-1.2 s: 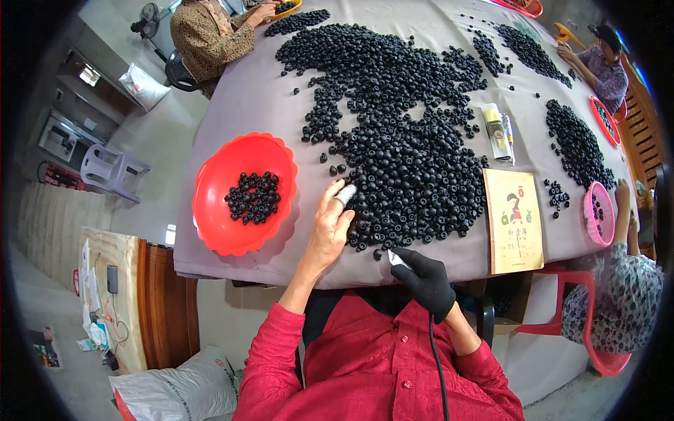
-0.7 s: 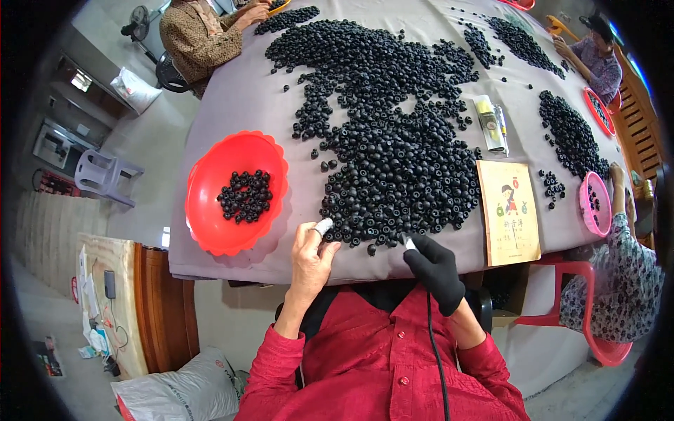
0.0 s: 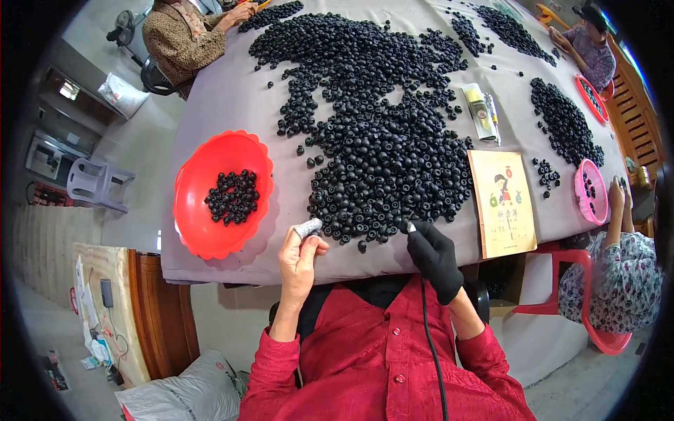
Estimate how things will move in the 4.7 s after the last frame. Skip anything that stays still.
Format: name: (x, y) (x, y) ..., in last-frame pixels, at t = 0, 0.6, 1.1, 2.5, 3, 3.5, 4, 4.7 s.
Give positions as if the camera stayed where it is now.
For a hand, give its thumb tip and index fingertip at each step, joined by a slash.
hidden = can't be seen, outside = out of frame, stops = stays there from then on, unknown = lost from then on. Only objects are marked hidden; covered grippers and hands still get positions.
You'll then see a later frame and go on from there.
small metal trimming blade: (411, 227) (392, 237) (380, 255) (370, 258) (373, 261) (377, 257) (379, 254) (443, 204)
black plastic bead: (315, 234) (371, 237) (365, 245) (360, 251) (363, 250) (343, 249) hidden hidden
left hand: (316, 236)/(318, 226) (366, 244)/(370, 230) (364, 249)/(368, 236) (362, 254)/(369, 245) (363, 253)/(370, 243) (336, 254)/(340, 240) (304, 224)/(300, 210) (317, 230)/(312, 220)
right hand: (413, 234)/(405, 228) (389, 247)/(387, 237) (381, 264)/(375, 248) (375, 266)/(369, 252) (378, 268)/(370, 256) (379, 268)/(374, 254) (383, 264)/(378, 250) (437, 219)/(431, 204)

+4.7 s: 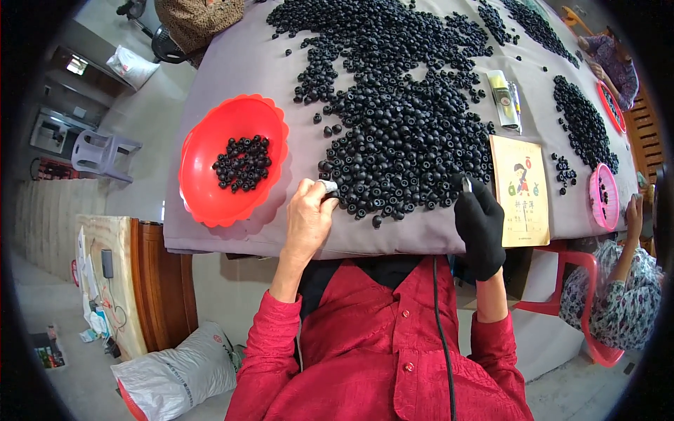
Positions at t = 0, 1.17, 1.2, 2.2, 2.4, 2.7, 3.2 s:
small metal trimming blade: (467, 185) (389, 233) (389, 233) (386, 230) stops
black plastic bead: (334, 195) (377, 220) stops
left hand: (331, 200)/(327, 189) (375, 225)/(379, 213) (375, 226)/(380, 214) (378, 226)/(385, 215) (378, 224)/(385, 215) (377, 224)/(384, 215) (373, 221)/(381, 212)
right hand: (459, 200)/(454, 184) (391, 243)/(387, 222) stops

